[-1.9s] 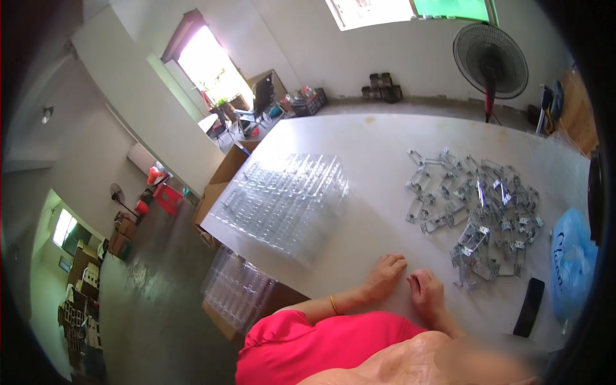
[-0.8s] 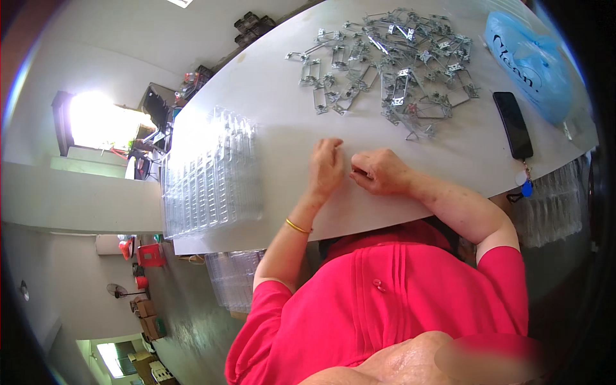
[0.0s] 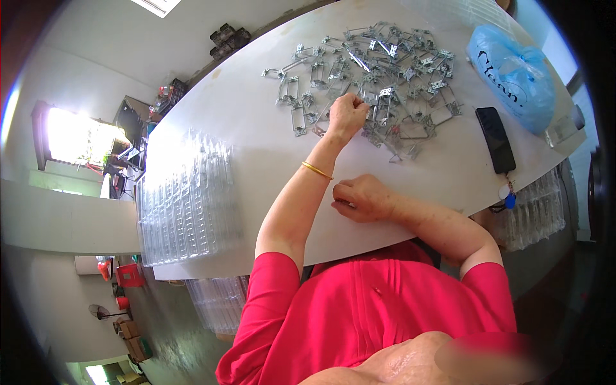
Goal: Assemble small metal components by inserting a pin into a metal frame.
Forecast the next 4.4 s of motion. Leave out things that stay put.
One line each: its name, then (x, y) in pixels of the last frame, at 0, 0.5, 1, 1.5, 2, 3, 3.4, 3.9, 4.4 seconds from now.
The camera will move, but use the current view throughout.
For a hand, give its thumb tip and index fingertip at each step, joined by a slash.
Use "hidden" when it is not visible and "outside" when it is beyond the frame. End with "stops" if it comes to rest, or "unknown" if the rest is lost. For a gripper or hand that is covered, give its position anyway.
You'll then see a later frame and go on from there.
rectangular metal frame: (368, 105) (316, 133) (313, 160) (308, 163) (313, 162) (328, 169) (309, 171) (312, 172) (316, 176)
thin metal pin: (343, 202) (350, 197) (340, 162) (307, 146) (311, 149) (325, 143) (320, 144) (318, 149) (322, 154)
left hand: (367, 105)/(361, 107) (320, 133)/(318, 134) (318, 163)/(314, 152) (300, 155)/(313, 155) (306, 157)/(316, 159) (331, 176)/(325, 172) (304, 163)/(308, 168) (311, 167)/(314, 171) (316, 176)/(317, 178)
right hand: (338, 206)/(345, 199) (341, 200)/(344, 196) (348, 164)/(346, 161) (314, 145)/(318, 141) (318, 150)/(321, 148) (327, 148)/(328, 147) (329, 144)/(332, 138) (327, 151)/(334, 151) (327, 148)/(325, 156)

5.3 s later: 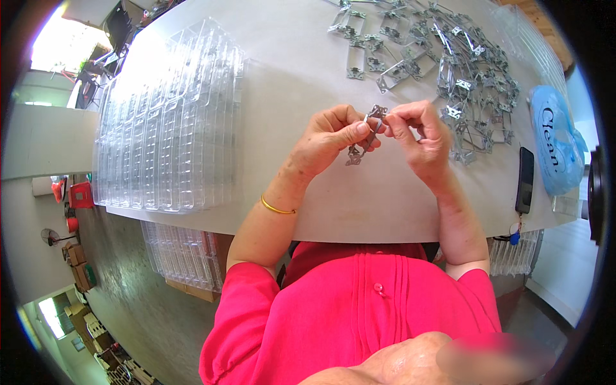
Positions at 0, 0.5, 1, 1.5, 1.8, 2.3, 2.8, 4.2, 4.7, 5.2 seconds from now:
rectangular metal frame: (367, 135) (352, 113) (356, 113) (356, 110) (365, 119) (367, 133) (370, 125) (355, 132) stops
thin metal pin: (385, 116) (381, 115) (372, 125) (372, 121) (387, 117) (381, 126) (385, 113) (382, 114) (382, 108) (377, 106)
left hand: (364, 124)/(360, 133) (339, 105)/(342, 114) (342, 110)/(342, 116) (343, 111)/(350, 116) (334, 99)/(356, 107) (361, 115)/(360, 136) (353, 118)/(356, 134) (356, 110)/(367, 132) (352, 107)/(366, 132) (358, 111)/(361, 128)
right hand: (391, 119)/(399, 117) (397, 109)/(396, 112) (386, 115)/(383, 120) (378, 121)/(381, 126) (393, 120)/(401, 121) (388, 130)/(397, 127) (394, 118)/(402, 117) (387, 119)/(397, 115) (394, 113)/(401, 112) (388, 113)/(399, 119)

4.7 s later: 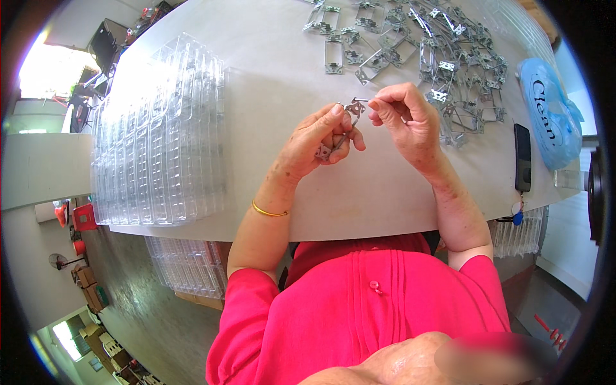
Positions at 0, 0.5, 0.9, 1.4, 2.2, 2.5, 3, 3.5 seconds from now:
rectangular metal frame: (341, 130) (338, 127) (344, 122) (350, 126) (342, 127) (343, 129) (346, 132) (360, 132)
thin metal pin: (363, 100) (358, 99) (354, 101) (358, 112) (364, 98) (362, 98) (361, 105) (362, 107)
left hand: (333, 104)/(350, 126) (339, 107)/(345, 123) (355, 120)/(348, 126) (363, 136)/(348, 130) (334, 112)/(352, 109) (337, 114)/(353, 108) (353, 130)/(354, 111) (366, 147)/(358, 124)
right hand: (376, 104)/(382, 102) (370, 104)/(382, 109) (368, 103)/(377, 118) (368, 112)/(369, 111) (381, 101)/(388, 98) (379, 102)/(387, 100) (377, 97)/(381, 119) (367, 108)/(376, 133)

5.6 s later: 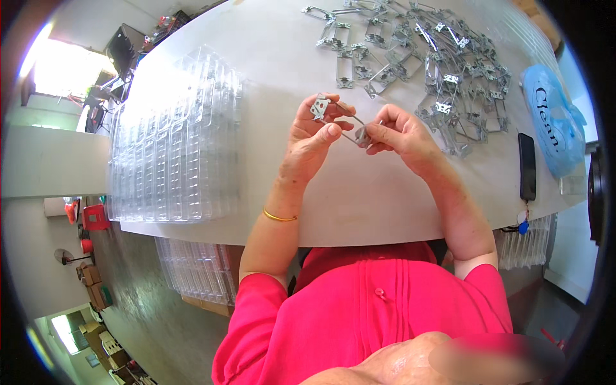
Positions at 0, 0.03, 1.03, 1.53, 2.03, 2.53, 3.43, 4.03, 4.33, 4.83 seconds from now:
rectangular metal frame: (342, 121) (342, 120) (355, 116) (378, 119) (373, 108) (371, 100) (99, 152) (129, 124) (132, 121) (122, 139)
left hand: (336, 126)/(335, 95) (336, 125)/(334, 94) (325, 114)/(342, 115) (352, 119)/(357, 124) (356, 119)/(359, 118) (349, 115)/(351, 115) (101, 149)/(103, 151) (130, 123)/(127, 126) (132, 128)/(131, 124) (95, 155)/(95, 157)
right hand: (373, 124)/(377, 129) (373, 122)/(378, 127) (386, 108)/(393, 107) (405, 110)/(408, 109) (401, 98)/(406, 98) (393, 97)/(397, 99) (383, 112)/(390, 113) stops

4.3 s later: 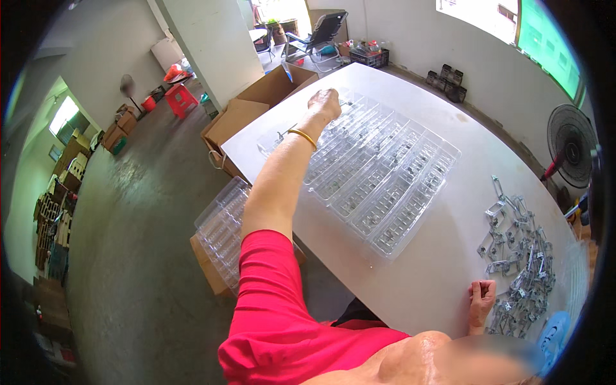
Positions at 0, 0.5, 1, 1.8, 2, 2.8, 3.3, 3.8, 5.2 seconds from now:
rectangular metal frame: (345, 105) (331, 108) hidden hidden hidden hidden hidden hidden hidden
thin metal pin: hidden hidden hidden hidden hidden (453, 292) (466, 293) (478, 294) (485, 289)
rectangular metal frame: (493, 208) (493, 208) (493, 208) (493, 208) (490, 206) (493, 235) (471, 259) (469, 280) (466, 295)
left hand: (334, 107)/(334, 103) (300, 85)/(295, 86) (391, 158)/(390, 153) (493, 205)/(486, 201) (493, 202)/(485, 196) (493, 222)/(493, 230) (471, 267)/(472, 258) (465, 288)/(482, 271) (472, 286)/(464, 296)
right hand: (477, 281)/(480, 286) (478, 280)/(479, 286) (472, 279)/(472, 282) (445, 299)/(450, 300) (446, 303)/(451, 303) (452, 297)/(453, 296) (472, 292)/(472, 291) (485, 290)/(486, 291) (485, 296)/(492, 294)

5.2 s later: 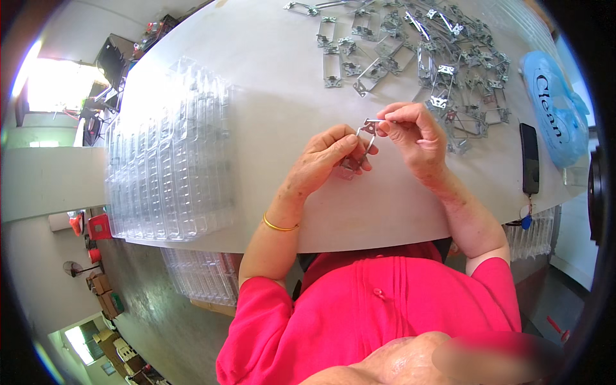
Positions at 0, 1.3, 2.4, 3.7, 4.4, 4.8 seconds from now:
thin metal pin: (375, 121) (367, 126) (379, 125) hidden (388, 157) (383, 117)
rectangular metal frame: (360, 147) (356, 154) (355, 152) (374, 157) (365, 173) (356, 161)
left hand: (353, 135)/(359, 150) (364, 155)/(364, 121) (354, 145)/(362, 124) (372, 170)/(386, 148) (371, 183)/(378, 156) (358, 157)/(368, 140)
right hand: (387, 127)/(392, 117) (374, 129)/(382, 130) (387, 130)/(395, 124) (384, 127)/(393, 148) (380, 134)/(383, 143) (401, 108)/(401, 112)

